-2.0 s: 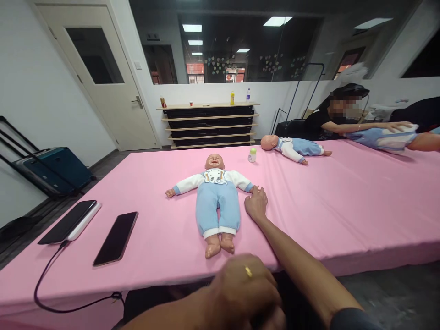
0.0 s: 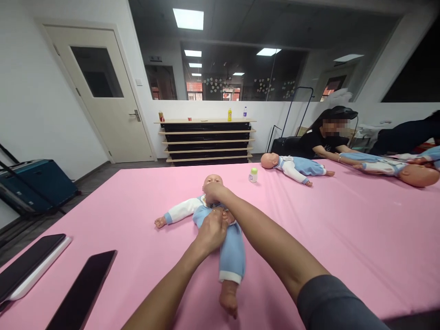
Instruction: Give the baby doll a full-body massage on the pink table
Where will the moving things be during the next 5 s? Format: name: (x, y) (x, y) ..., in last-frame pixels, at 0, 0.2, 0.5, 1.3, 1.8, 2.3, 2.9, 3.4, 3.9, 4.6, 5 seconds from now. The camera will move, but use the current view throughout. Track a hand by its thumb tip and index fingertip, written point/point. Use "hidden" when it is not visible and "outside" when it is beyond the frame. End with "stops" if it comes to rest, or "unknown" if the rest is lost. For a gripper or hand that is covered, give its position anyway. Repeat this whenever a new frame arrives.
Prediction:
left hand: (225, 218)/(227, 219) (226, 219)/(228, 219) (217, 230)/(215, 232) (179, 284)/(174, 291) (226, 221)/(224, 225) (217, 234)/(211, 240) (177, 286)/(175, 290) (214, 232)/(215, 233) (226, 229)/(223, 228) (173, 285)/(172, 291) (186, 251)/(182, 257)

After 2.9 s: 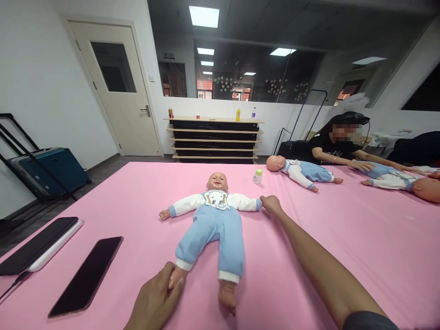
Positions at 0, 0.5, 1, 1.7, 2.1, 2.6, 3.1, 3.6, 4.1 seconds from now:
left hand: (178, 275)/(175, 279) (216, 228)/(217, 229) (227, 226)/(224, 225) (174, 273)/(172, 279) (188, 243)/(184, 248) (230, 220)/(227, 220) (178, 277)/(176, 283) (178, 263)/(174, 268) (237, 219)/(235, 224)

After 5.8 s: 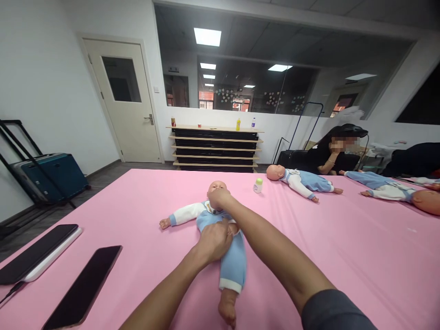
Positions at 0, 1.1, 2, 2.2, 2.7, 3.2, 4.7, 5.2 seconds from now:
left hand: (229, 232)/(225, 235) (198, 254)/(190, 263) (179, 291)/(175, 301) (179, 298)/(177, 306) (207, 243)/(202, 249) (224, 241)/(220, 243) (230, 236)/(226, 240) unknown
right hand: (217, 208)/(215, 203) (243, 190)/(245, 195) (261, 202)/(263, 209) (265, 210)/(266, 220) (234, 194)/(237, 193) (222, 206)/(222, 200) (220, 206)/(217, 201) (264, 201)/(266, 209)

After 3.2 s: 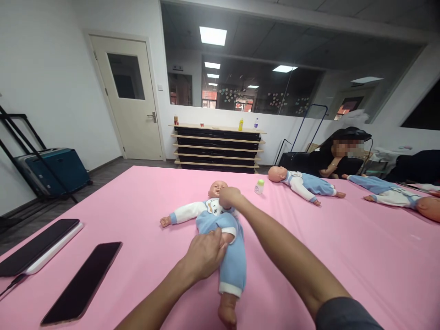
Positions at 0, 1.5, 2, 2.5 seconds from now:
right hand: (223, 206)/(223, 200) (221, 205)/(218, 200) (266, 202)/(267, 210) (271, 206)/(273, 212)

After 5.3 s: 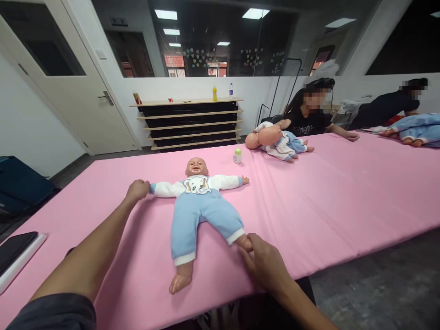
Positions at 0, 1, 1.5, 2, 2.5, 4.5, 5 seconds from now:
right hand: (245, 245)/(248, 246) (235, 230)/(238, 232) (245, 235)/(245, 234) (200, 204)/(201, 200) (244, 243)/(244, 244) (244, 239)/(243, 232) (202, 206)/(201, 204)

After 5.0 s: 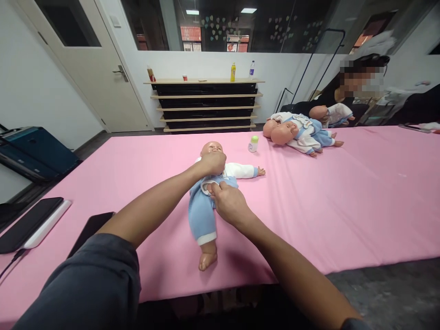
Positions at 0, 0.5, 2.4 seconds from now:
right hand: (216, 193)/(214, 190) (255, 235)/(254, 233) (254, 246)/(256, 248)

